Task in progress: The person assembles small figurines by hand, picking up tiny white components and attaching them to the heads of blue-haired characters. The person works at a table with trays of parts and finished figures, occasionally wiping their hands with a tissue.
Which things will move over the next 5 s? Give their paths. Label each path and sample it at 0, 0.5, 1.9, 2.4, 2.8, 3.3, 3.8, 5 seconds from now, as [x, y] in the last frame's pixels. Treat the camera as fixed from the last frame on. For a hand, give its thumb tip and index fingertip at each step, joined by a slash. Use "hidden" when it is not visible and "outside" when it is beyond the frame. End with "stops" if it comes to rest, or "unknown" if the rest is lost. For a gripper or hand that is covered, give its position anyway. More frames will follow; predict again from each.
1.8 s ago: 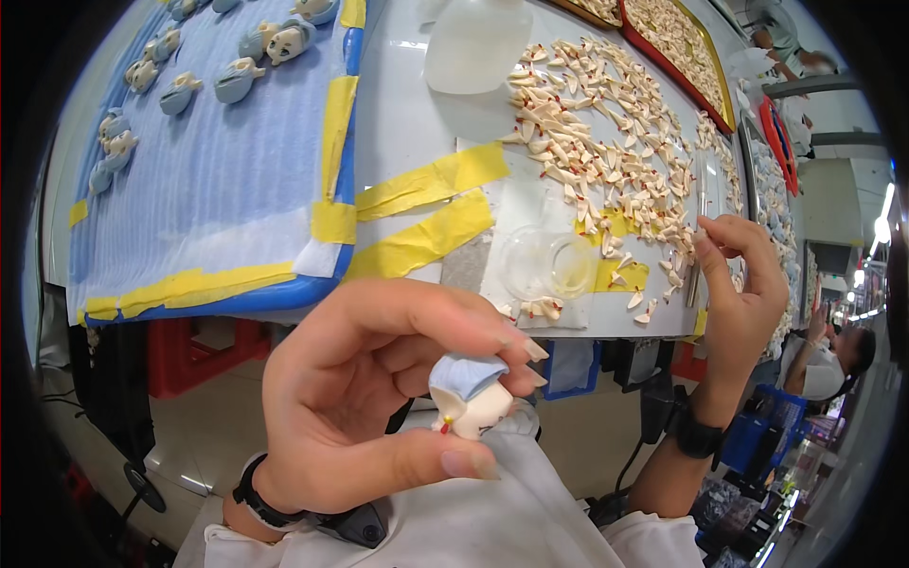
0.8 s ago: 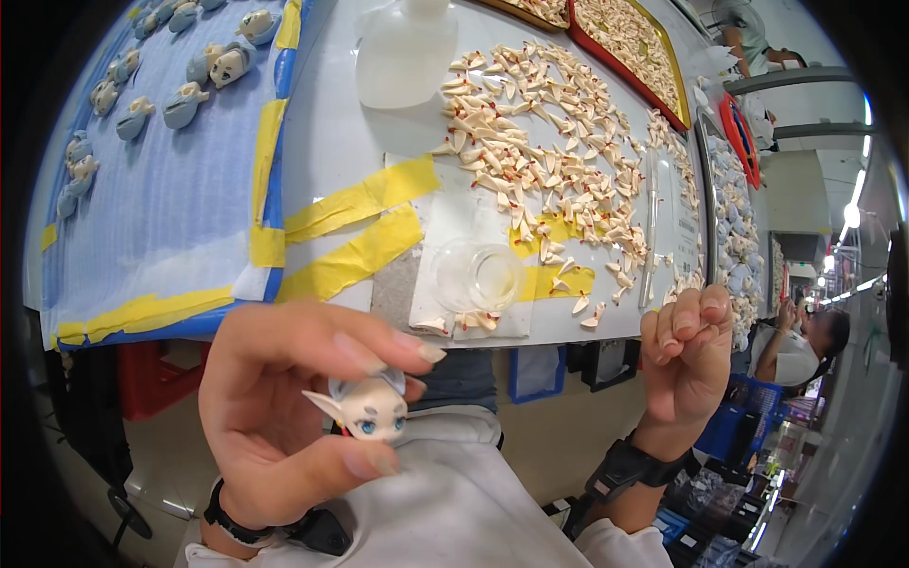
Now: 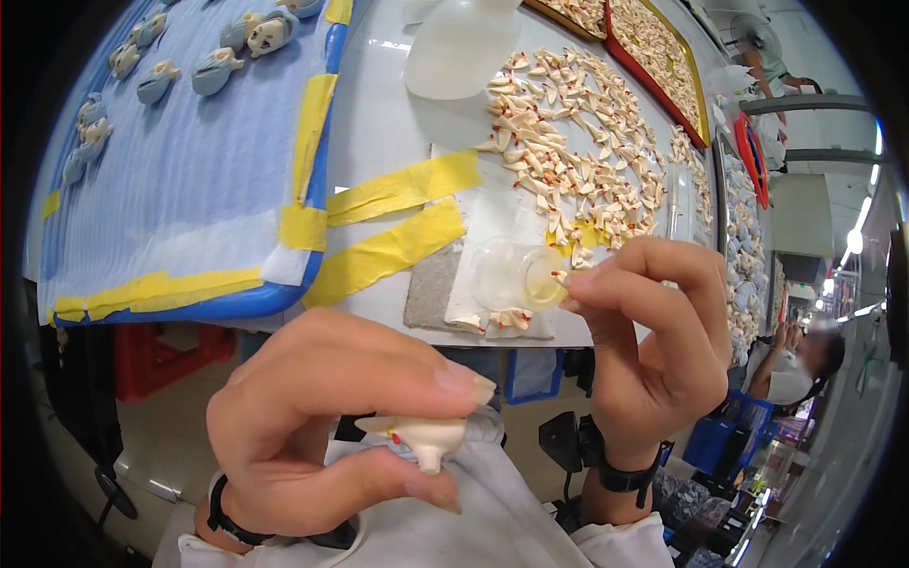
blue-haired figurine head: [423, 435] [449, 406] [743, 300] hidden hidden hidden hidden hidden
blue-haired figurine head: [216, 72] [216, 72] [216, 72] [216, 72] [174, 87] [113, 118] hidden [450, 422]
small white ear piece with red tip: [562, 278] [569, 380] hidden hidden hidden hidden hidden hidden
small white ear piece with red tip: hidden hidden hidden hidden hidden hidden [728, 280] [579, 331]
left hand: [463, 516]/[422, 401] [503, 506]/[432, 338] [356, 399]/[351, 336] unknown
right hand: [587, 293]/[598, 286] [570, 381]/[607, 368] [754, 307]/[755, 291] [758, 301]/[766, 283] [705, 221]/[710, 207] [731, 232]/[733, 225] [731, 284]/[739, 273] [594, 324]/[623, 305]

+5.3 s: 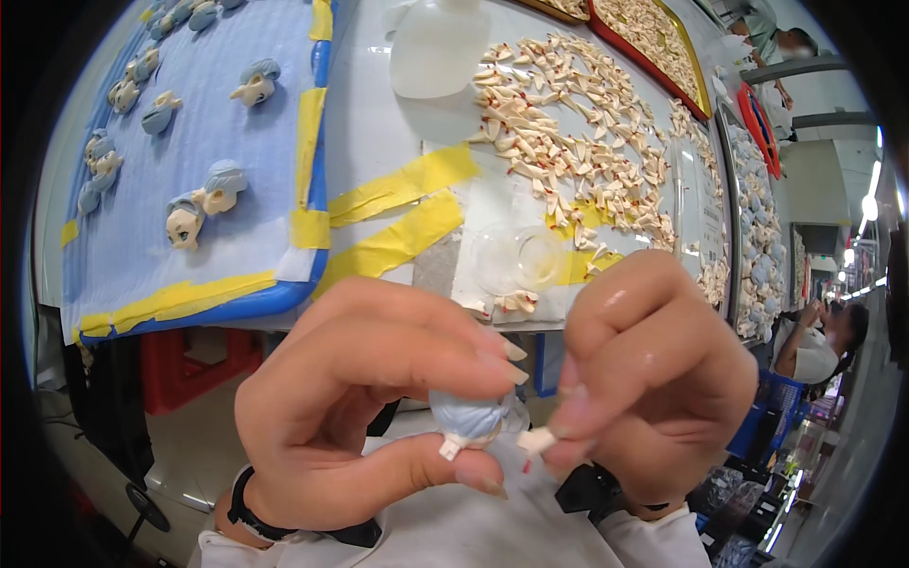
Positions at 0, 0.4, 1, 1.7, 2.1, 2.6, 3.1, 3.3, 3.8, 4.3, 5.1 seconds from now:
blue-haired figurine head: [469, 416] [485, 436] [419, 372] [428, 396] [434, 396] [429, 381] [445, 392] [434, 395] [443, 400] [456, 382] [503, 418]
small white ear piece with red tip: [534, 443] [513, 431] [429, 397] [442, 414] [448, 413] [432, 407] [416, 399] [393, 403] [404, 388] [417, 374] hidden
small white ear piece with red tip: hidden hidden hidden hidden [655, 195] [693, 189] [641, 242] [634, 253] [563, 258] [587, 337] [524, 404]
left hand: [499, 482]/[467, 381] [490, 456]/[477, 394] [482, 454]/[395, 335] [479, 452]/[417, 357] [482, 442]/[418, 350] [480, 439]/[413, 333] [464, 452]/[430, 358] [468, 464]/[427, 371] [485, 468]/[447, 364] [511, 454]/[454, 334] [513, 436]/[511, 385]
right hand: [515, 444]/[573, 405] [487, 414]/[549, 410] [636, 215]/[636, 193] [655, 208]/[655, 188] [675, 207]/[672, 186] [697, 202]/[707, 182] [650, 236]/[665, 228] [643, 251]/[661, 237] [593, 258]/[605, 250] [587, 325]/[614, 319] [501, 482]/[557, 340]

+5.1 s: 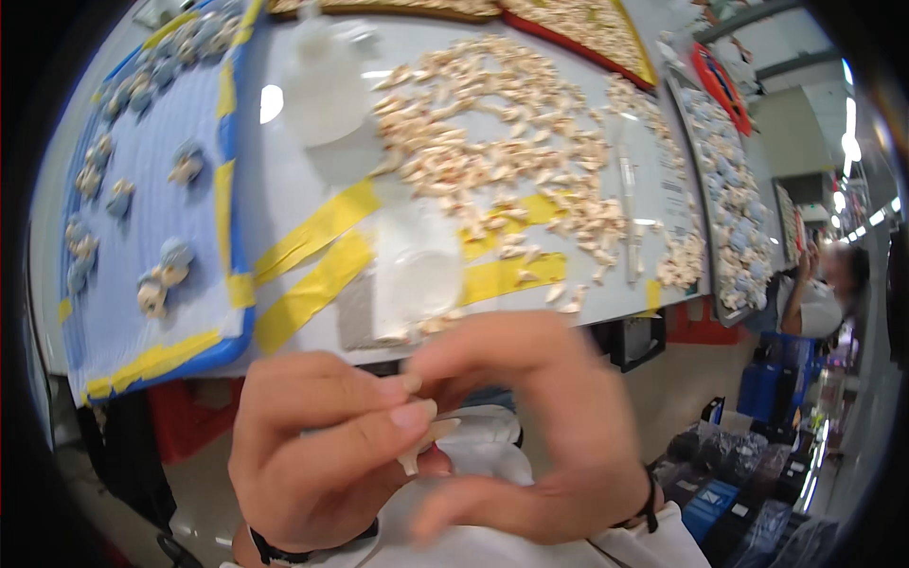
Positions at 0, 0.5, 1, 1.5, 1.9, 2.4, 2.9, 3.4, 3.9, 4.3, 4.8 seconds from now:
blue-haired figurine head: [416, 443] [744, 226] hidden hidden hidden hidden hidden hidden hidden hidden hidden
blue-haired figurine head: [152, 294] [127, 283] [113, 277] [147, 321] [161, 373] [208, 416] [248, 400] [301, 404] [389, 459] [402, 433] [309, 401]
small white ear piece with red tip: hidden hidden hidden hidden hidden [690, 221] [487, 262] [436, 281] [420, 464] [424, 449] [349, 420]
left hand: [444, 457]/[413, 413] [148, 322]/[163, 276] [102, 293]/[111, 262] [159, 358]/[153, 322] [218, 400]/[198, 354] [276, 470]/[246, 374] [311, 471]/[272, 372] [348, 478]/[314, 363] [433, 500]/[368, 418] [453, 485]/[380, 413] [381, 466]/[297, 373]
right hand: [424, 503]/[440, 367] [744, 229]/[746, 210] [701, 208]/[699, 185] [685, 206]/[679, 193] [685, 211]/[679, 194] [696, 227]/[702, 212] [515, 266]/[517, 240] [468, 276]/[477, 263] [408, 464]/[446, 441] [459, 388]/[478, 399] [548, 185]/[539, 169]

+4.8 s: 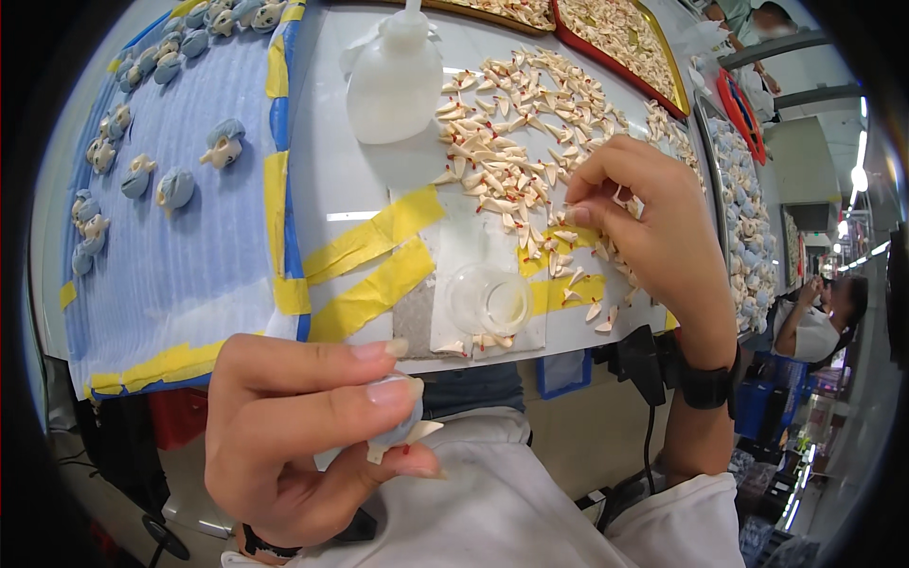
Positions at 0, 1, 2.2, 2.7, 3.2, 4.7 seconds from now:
blue-haired figurine head: [395, 416] [399, 434] [405, 462] [430, 465] [645, 354] hidden
small white ear piece with red tip: [422, 430] [423, 446] hidden [392, 472] hidden hidden
small white ear piece with red tip: hidden [673, 286] [563, 403] [458, 461] hidden hidden
metal tray full of figurine heads: [741, 213] [741, 213] [741, 213] [741, 213] [741, 213] [760, 149]
left hand: [442, 472]/[377, 386] [435, 473]/[394, 420] [453, 532]/[385, 414] [463, 517]/[404, 420] [513, 452]/[492, 412] [330, 382]/[342, 364]
right hand: [595, 212]/[589, 196] [676, 294]/[692, 280] [542, 417]/[596, 393] [466, 452]/[494, 460] [642, 371]/[654, 311] [789, 271]/[788, 253]

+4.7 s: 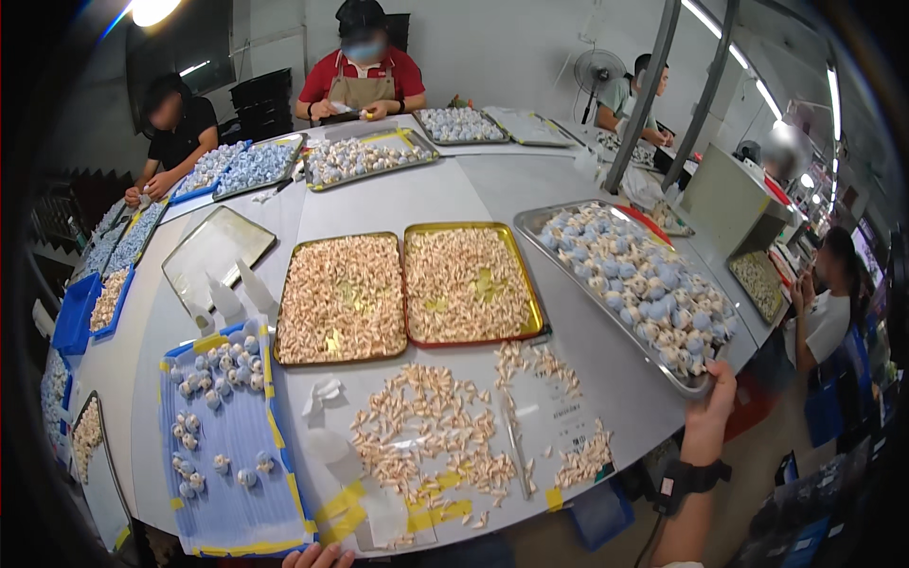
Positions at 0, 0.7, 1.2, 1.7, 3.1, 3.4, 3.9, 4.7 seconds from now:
metal tray full of figurine heads: [632, 284] [515, 181] [512, 196] stops
empty metal tray with white liner: [217, 261] [217, 261] [217, 261] [210, 259] [631, 313] [699, 368] [649, 362] [586, 383]
left hand: [345, 563]/[349, 553] outside/[361, 558] [237, 552]/[227, 545] [182, 296]/[177, 314] [508, 487]/[527, 389] outside/[362, 548] [256, 524]/[233, 488] [257, 494]/[252, 482]
right hand: [708, 364]/[704, 347] [539, 205]/[544, 204] [541, 221]/[530, 217] [698, 381]/[687, 365] [684, 429]/[688, 399] [761, 420]/[765, 404] [720, 402]/[734, 394] [568, 439]/[565, 431]

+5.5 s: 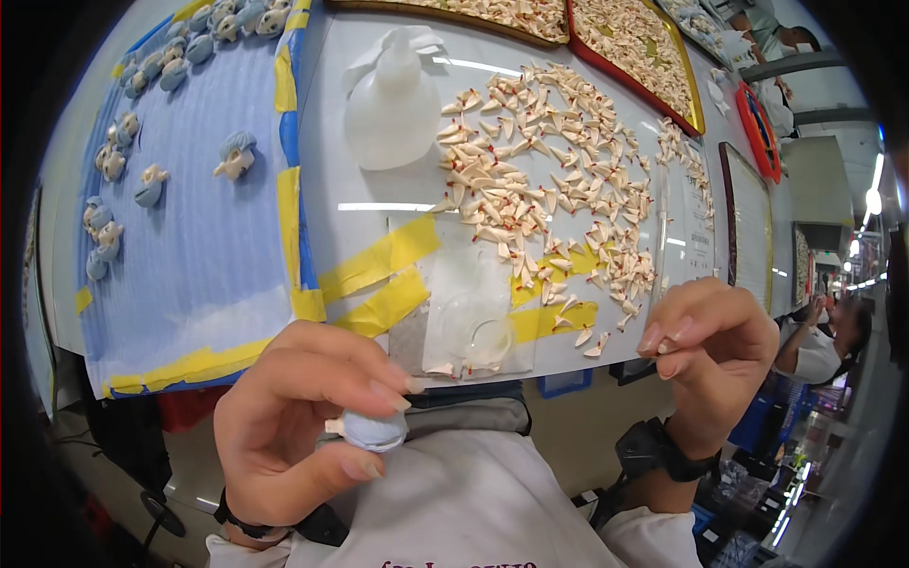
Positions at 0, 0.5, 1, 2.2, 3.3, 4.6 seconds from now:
blue-haired figurine head: [372, 427] [384, 438] [389, 430] [348, 423] [366, 440] [399, 434]
small white ear piece with red tip: [665, 345] [583, 314] [510, 365] [344, 446] [340, 439] [366, 430]
small white ear piece with red tip: hidden hidden hidden [602, 237] [671, 322] [512, 339]
left hand: [372, 461]/[365, 392] [415, 492]/[387, 414] [440, 500]/[399, 396] [401, 479]/[329, 360] [418, 502]/[372, 421] [436, 510]/[399, 387]
right hand: [652, 355]/[682, 330] [577, 326]/[607, 299] [527, 374]/[538, 356] [622, 239]/[622, 223] [704, 316]/[710, 299] [556, 340]/[551, 341]

